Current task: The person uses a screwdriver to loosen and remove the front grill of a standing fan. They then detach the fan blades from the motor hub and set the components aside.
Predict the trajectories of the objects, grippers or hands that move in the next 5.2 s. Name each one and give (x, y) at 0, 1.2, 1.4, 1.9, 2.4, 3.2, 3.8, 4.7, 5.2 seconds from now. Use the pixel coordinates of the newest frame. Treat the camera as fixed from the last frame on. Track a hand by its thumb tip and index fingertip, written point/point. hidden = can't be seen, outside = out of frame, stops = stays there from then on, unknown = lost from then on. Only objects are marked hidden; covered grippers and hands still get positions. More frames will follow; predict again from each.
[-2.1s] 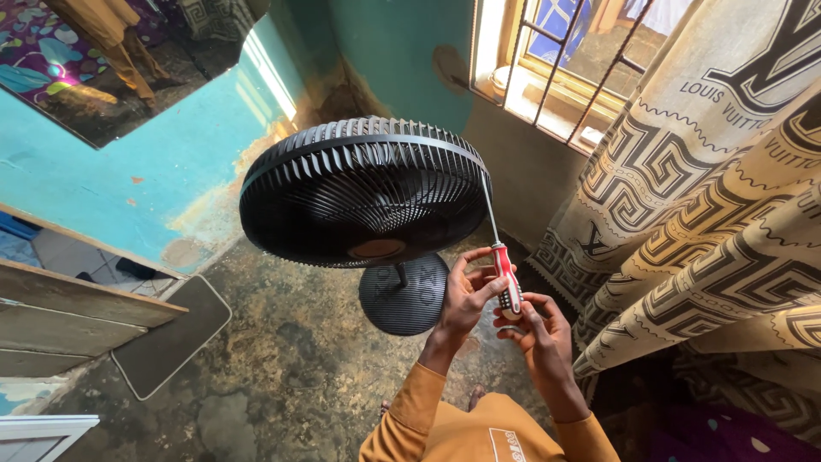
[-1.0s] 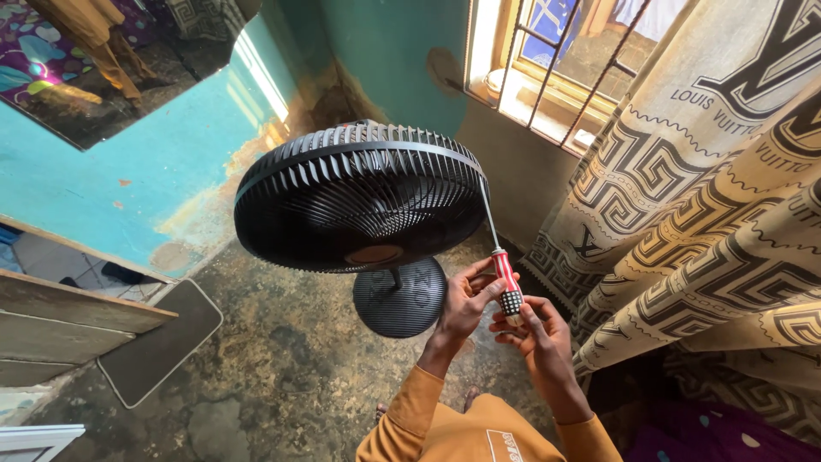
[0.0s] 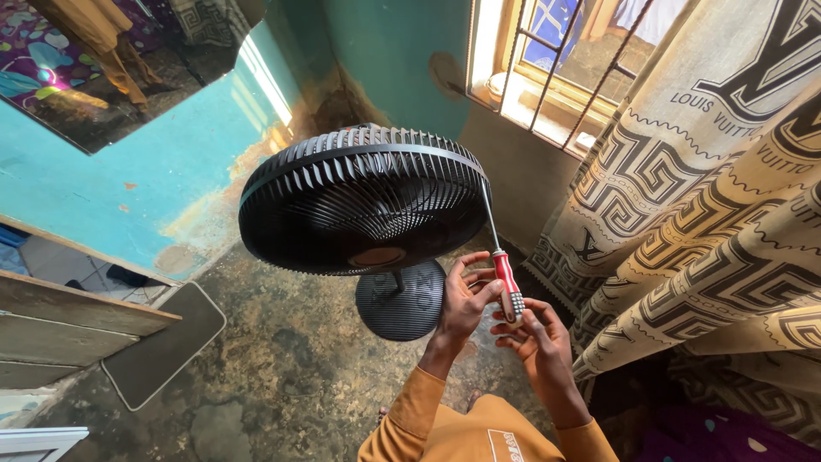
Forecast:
left hand: (501, 282)/(488, 255) (505, 282)/(498, 257) (512, 285)/(498, 258) (512, 285)/(497, 255) (508, 285)/(495, 262) (515, 288)/(501, 262) (510, 284)/(504, 262) (508, 286)/(496, 257) (509, 287)/(498, 258)
right hand: (529, 315)/(518, 302) (514, 312)/(518, 297) (511, 313)/(519, 297) (514, 312)/(516, 299) (518, 312)/(519, 300) (512, 312)/(517, 300) (519, 311)/(518, 300) (508, 316)/(512, 302) (512, 313)/(515, 298)

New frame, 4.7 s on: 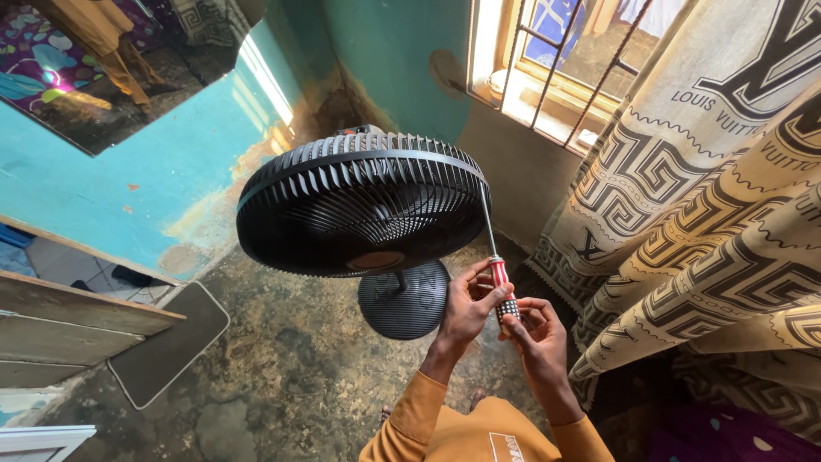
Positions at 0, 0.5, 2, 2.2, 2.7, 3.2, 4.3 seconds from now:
red and white screwdriver: (496, 262) (499, 263) (498, 262) (496, 263) (497, 261) (497, 261) (488, 326)
left hand: (508, 288)/(496, 258) (509, 289)/(498, 259) (506, 288)/(494, 258) (508, 290)/(497, 263) (508, 291)/(495, 257) (507, 290)/(494, 259) (486, 324)/(494, 323)
right hand: (508, 317)/(512, 304) (512, 315)/(515, 300) (526, 312)/(514, 305) (512, 317)/(512, 304) (509, 315)/(511, 302) (513, 315)/(513, 302) (496, 364)/(493, 346)

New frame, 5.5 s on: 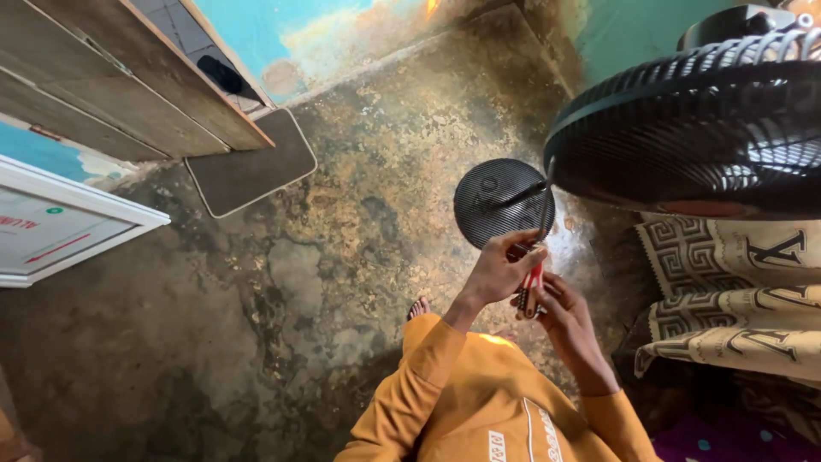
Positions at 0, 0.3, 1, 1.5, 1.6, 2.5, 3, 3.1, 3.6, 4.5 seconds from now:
red and white screwdriver: (539, 246) (547, 232) (556, 214) (558, 209) (558, 208) (561, 208) (560, 195) (560, 193) stops
left hand: (544, 253)/(543, 233) (554, 237)/(550, 213) (564, 220)/(558, 197) (567, 216)/(561, 193) (566, 216)/(561, 192) (569, 215)/(564, 193) (566, 211)/(560, 181) (567, 214)/(560, 180) (566, 214)/(560, 182) (564, 213)/(553, 189)
right hand: (540, 287)/(527, 273) (551, 268)/(534, 258) (557, 250)/(541, 238) (558, 245)/(542, 232) (560, 247)/(544, 234) (565, 244)/(548, 234) (568, 246)/(548, 239) (566, 245)/(554, 237) (562, 246)/(555, 235) (567, 244)/(569, 234)

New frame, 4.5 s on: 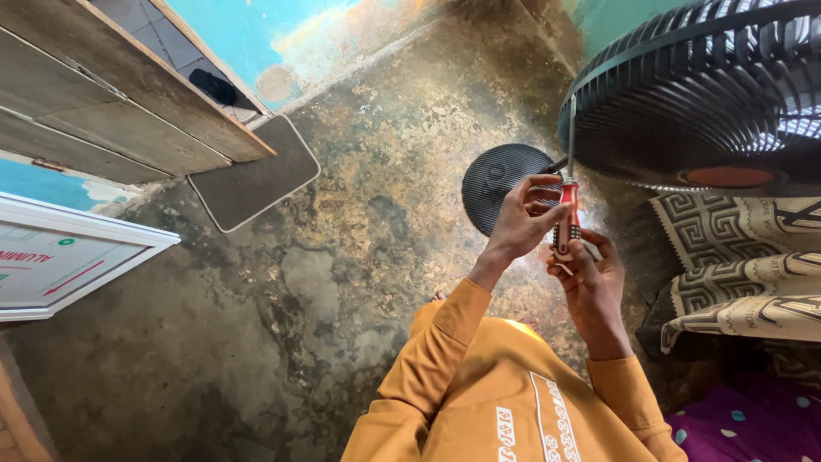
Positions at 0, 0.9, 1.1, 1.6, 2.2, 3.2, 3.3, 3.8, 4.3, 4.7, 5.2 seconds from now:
red and white screwdriver: (570, 184) (571, 182) (569, 182) (587, 317) outside outside outside outside outside (767, 312) (690, 376)
black round front fan grill: (716, 118) (716, 118) (716, 118) (716, 118) (716, 118) (694, 152) (694, 152) (703, 156) (694, 189) (620, 326) (528, 337)
left hand: (573, 211)/(558, 183) (575, 213)/(563, 182) (576, 221)/(558, 185) (512, 304)/(513, 281) (533, 149)/(515, 140) (497, 145)/(490, 130) (497, 144)/(487, 130) (508, 139)/(503, 132) (501, 174)/(494, 162) (490, 293)/(504, 290) (486, 359)/(455, 357)
right hand: (578, 243)/(579, 231) (590, 240)/(581, 228) (578, 240)/(577, 226) (553, 309)/(544, 313) outside outside outside outside (817, 231)/(819, 234) (729, 306)/(716, 285) (659, 371)/(644, 361)

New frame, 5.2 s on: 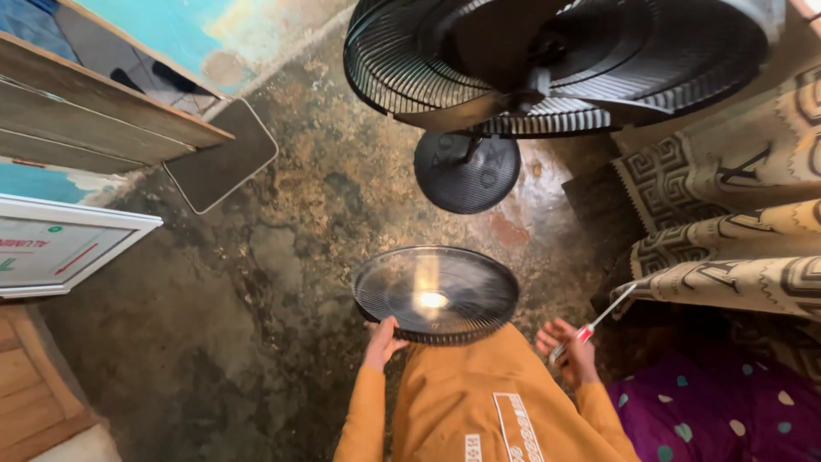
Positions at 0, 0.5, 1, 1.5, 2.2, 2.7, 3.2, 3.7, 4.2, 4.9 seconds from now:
red and white screwdriver: (590, 329) (516, 366) hidden hidden (457, 212) (482, 139) (494, 134) (528, 125) (554, 53) (557, 59)
black round front fan grill: (435, 296) (433, 256) (531, 235) (542, 220) stops
dark fan blade assembly: (529, 80) (529, 80) (529, 80) (529, 80) (529, 80) (549, 74) (546, 71) (546, 77) (550, 71) (554, 72)
small black blade retaining cap: (523, 103) (523, 103) (523, 103) (523, 103) (523, 103) (542, 88) (539, 81) (546, 91) (558, 88) (560, 88)
left hand: (398, 318)/(377, 317) (429, 281)/(387, 276) (499, 249)/(478, 230) (511, 241)/(509, 239) (461, 190)/(465, 222) (504, 92)/(504, 76) (506, 93)/(518, 94) (527, 117)/(516, 121) (555, 79)/(560, 30) (566, 78)/(550, 48)
right hand: (559, 325)/(552, 315) (494, 351)/(490, 353) (481, 288)/(479, 288) (489, 266)/(487, 264) (540, 193)/(526, 208) (547, 95)/(536, 97) (533, 93)/(538, 102) (541, 94)/(534, 107) (544, 91)/(535, 98) (544, 90)/(520, 108)

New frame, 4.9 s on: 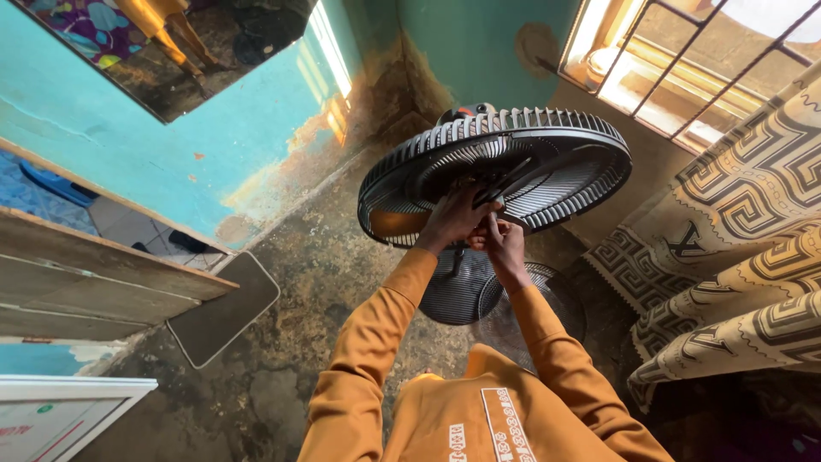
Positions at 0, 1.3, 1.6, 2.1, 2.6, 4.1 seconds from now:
red and white screwdriver: (491, 190) (487, 189) (491, 199) (485, 191) (481, 189) (430, 327)
left hand: (501, 202)/(484, 183) (502, 203)/(491, 175) (505, 206)/(491, 183) (500, 200)/(487, 207) (495, 200)/(481, 182) (434, 293)/(434, 306)
right hand: (489, 212)/(475, 228) (478, 204)/(471, 213) (487, 214)/(494, 213) (501, 209)/(493, 219) (491, 211)/(492, 218) (476, 226)/(497, 223)

